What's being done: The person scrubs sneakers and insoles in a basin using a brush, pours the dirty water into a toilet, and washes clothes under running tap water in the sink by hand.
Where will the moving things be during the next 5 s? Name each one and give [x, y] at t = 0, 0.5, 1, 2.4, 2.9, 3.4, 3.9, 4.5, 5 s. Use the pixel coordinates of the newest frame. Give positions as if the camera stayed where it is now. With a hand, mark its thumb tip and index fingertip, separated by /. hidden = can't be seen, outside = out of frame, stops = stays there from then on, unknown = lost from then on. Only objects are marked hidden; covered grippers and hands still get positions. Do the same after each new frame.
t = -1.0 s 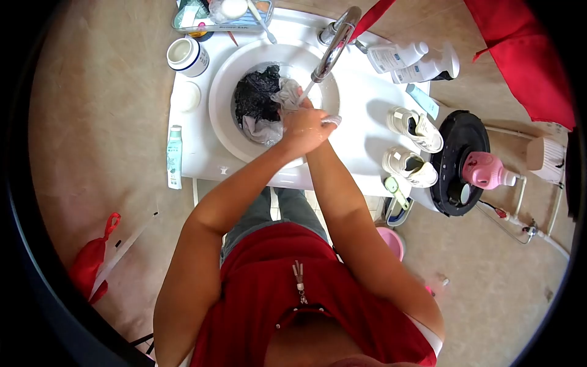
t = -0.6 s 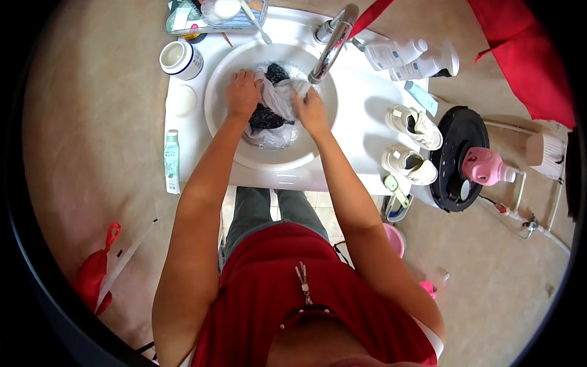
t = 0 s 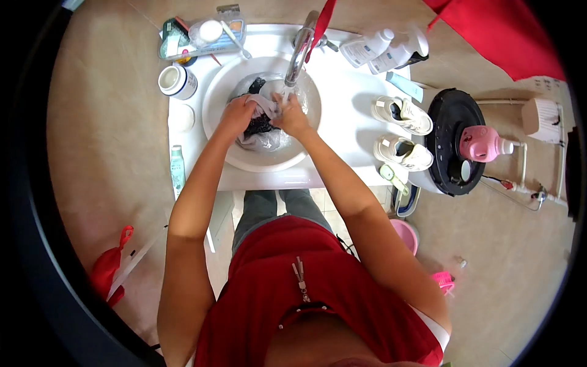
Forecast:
light grey cloth garment: [264, 105] [244, 106] [264, 74] [302, 39] [296, 39] stops
black lace and grey garment: [259, 127] [259, 127] [259, 127] [259, 127] [264, 112] [265, 110] [258, 106] [271, 117] [267, 101]
left hand: [252, 102]/[255, 104] [215, 97]/[221, 97] [246, 67]/[256, 62] [281, 22]/[280, 31] [255, 106]/[250, 98] [295, 125]/[290, 127] [240, 97]/[236, 96] [297, 122]/[286, 130] [262, 116]/[246, 100]
right hand: [275, 120]/[278, 99] [262, 128]/[255, 112] [269, 66]/[272, 64] [329, 64]/[334, 62] [296, 109]/[293, 105] [289, 106]/[274, 110] [283, 96]/[276, 98] [278, 111]/[267, 111] [297, 108]/[296, 108]

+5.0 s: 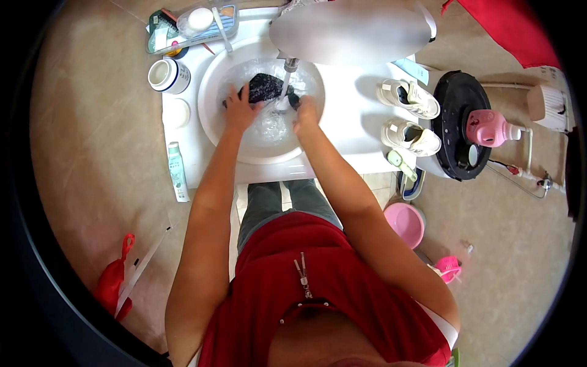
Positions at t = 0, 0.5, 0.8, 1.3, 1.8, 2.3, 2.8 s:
black lace and grey garment: [266, 89] [274, 102] [267, 99] [298, 107] [285, 104] [294, 111] [312, 152]
left hand: [261, 104]/[243, 89] [296, 109]/[283, 120] [250, 88]/[238, 90] [295, 117]/[284, 120] [252, 89]/[240, 85] [296, 125]/[278, 123] [274, 100]/[257, 112]
right hand: [299, 95]/[297, 94] [276, 95]/[266, 100] [278, 94]/[276, 93] [285, 94]/[270, 100] [292, 91]/[285, 93] [284, 94]/[268, 102] [274, 99]/[258, 105]

